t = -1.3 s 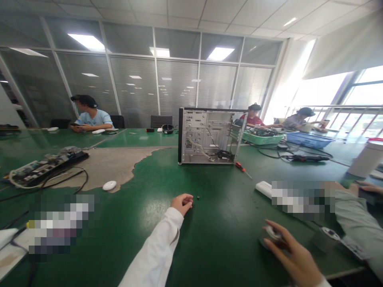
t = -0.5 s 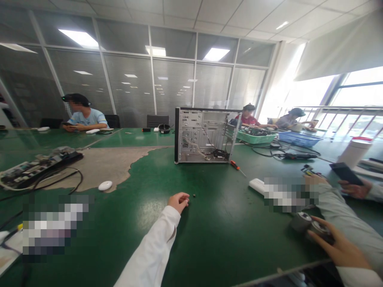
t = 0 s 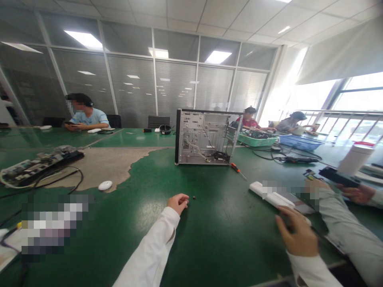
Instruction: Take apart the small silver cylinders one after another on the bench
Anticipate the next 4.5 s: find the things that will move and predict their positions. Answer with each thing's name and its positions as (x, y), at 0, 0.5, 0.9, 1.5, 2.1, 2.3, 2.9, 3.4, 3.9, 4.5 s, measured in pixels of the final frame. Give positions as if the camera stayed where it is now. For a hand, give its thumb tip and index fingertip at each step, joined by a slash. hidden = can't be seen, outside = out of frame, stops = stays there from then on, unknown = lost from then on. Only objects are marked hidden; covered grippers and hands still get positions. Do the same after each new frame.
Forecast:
small silver cylinder: (303, 221) (303, 221) (303, 221) (303, 221) (303, 221) (303, 221) (286, 223) (263, 210) (185, 196) (186, 194)
tiny dark cap: (194, 197) (210, 201) (224, 204) (300, 210) (300, 216) (300, 215) hidden hidden hidden hidden
left hand: (186, 203)/(189, 199) (183, 200)/(185, 196) (183, 200)/(185, 196) (183, 200)/(185, 197) (183, 201)/(185, 197) (183, 200)/(185, 197) (183, 201)/(185, 197) (183, 201)/(185, 197) (177, 201)/(182, 194) (185, 206)/(184, 193)

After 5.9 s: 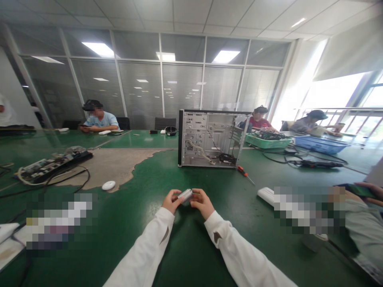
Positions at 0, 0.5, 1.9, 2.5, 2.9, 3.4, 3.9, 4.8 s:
left hand: (184, 197)/(181, 193) (180, 191)/(181, 195) (192, 205)/(190, 196) (189, 201)/(186, 194) (185, 198)/(179, 191) (183, 204)/(180, 196) (186, 206)/(183, 199) (187, 207)/(185, 196)
right hand: (192, 204)/(193, 192) (190, 203)/(193, 195) (192, 197)/(191, 206) (189, 201)/(184, 211) (192, 199)/(190, 203) (192, 201)/(192, 191) (192, 205)/(188, 193) (190, 206)/(187, 195)

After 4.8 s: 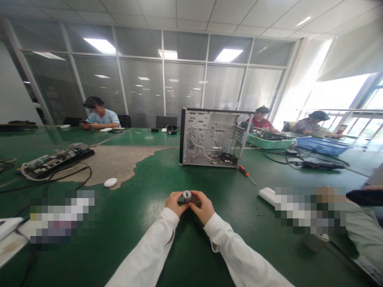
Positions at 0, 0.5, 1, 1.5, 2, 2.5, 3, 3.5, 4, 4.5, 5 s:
tiny dark cap: hidden hidden hidden (194, 194) (199, 197) stops
left hand: (188, 205)/(187, 194) (187, 206)/(184, 195) (188, 204)/(187, 194) (189, 205)/(189, 195) (183, 201)/(181, 190) (179, 201)/(181, 191) stops
right hand: (192, 205)/(189, 193) (191, 208)/(188, 197) (193, 200)/(191, 191) (197, 196)/(194, 193) (201, 197)/(201, 194) (211, 187)/(212, 187) (209, 190)/(210, 187) stops

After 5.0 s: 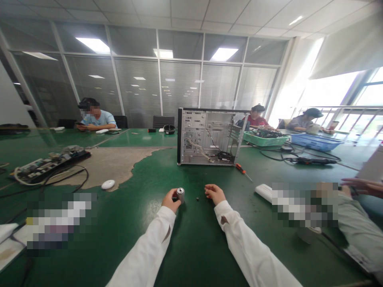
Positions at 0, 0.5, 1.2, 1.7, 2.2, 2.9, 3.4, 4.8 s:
small silver cylinder: (180, 195) (181, 195) (193, 200) (249, 238) (334, 251) (321, 241) stops
tiny dark cap: (197, 199) (197, 199) (197, 199) (197, 199) (197, 199) (228, 206) (256, 213) (327, 230)
left hand: (179, 202)/(180, 191) (179, 202)/(180, 191) (188, 206)/(188, 195) (188, 205)/(190, 196) (187, 204)/(188, 196) stops
right hand: (207, 191)/(206, 187) (206, 191)/(206, 187) (191, 207)/(188, 194) (244, 242)/(245, 223) (321, 246)/(338, 238) (199, 204)/(191, 199) (257, 221)/(254, 215) (326, 235)/(327, 233)

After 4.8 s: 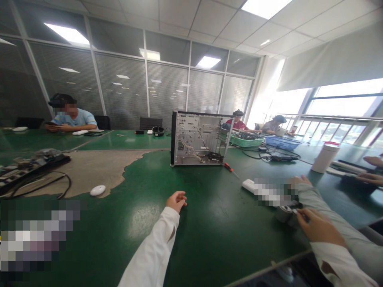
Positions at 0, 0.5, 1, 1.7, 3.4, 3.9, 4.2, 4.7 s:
small silver cylinder: (283, 214) (283, 213) (248, 194) (184, 195) (187, 194) stops
left hand: (184, 201)/(185, 194) (184, 201)/(185, 194) (184, 201)/(185, 194) (183, 205)/(183, 193) (188, 200)/(184, 190) (182, 191)/(182, 191) stops
right hand: (297, 215)/(297, 213) (283, 213)/(279, 204) (248, 198)/(245, 189) (188, 204)/(186, 186) (195, 199)/(188, 187) (190, 201)/(188, 188) (186, 206)/(187, 187) (188, 205)/(189, 188)

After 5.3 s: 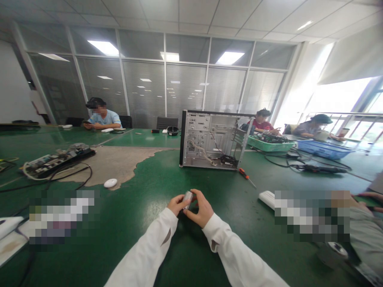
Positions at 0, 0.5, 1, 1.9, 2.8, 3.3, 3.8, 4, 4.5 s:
right hand: (187, 212)/(191, 192) (186, 213)/(190, 191) (187, 214)/(189, 191) (186, 209)/(189, 195) (191, 215)/(188, 192) (194, 209)/(192, 191) (195, 200)/(193, 194) (193, 202)/(190, 197) (191, 206)/(187, 201)

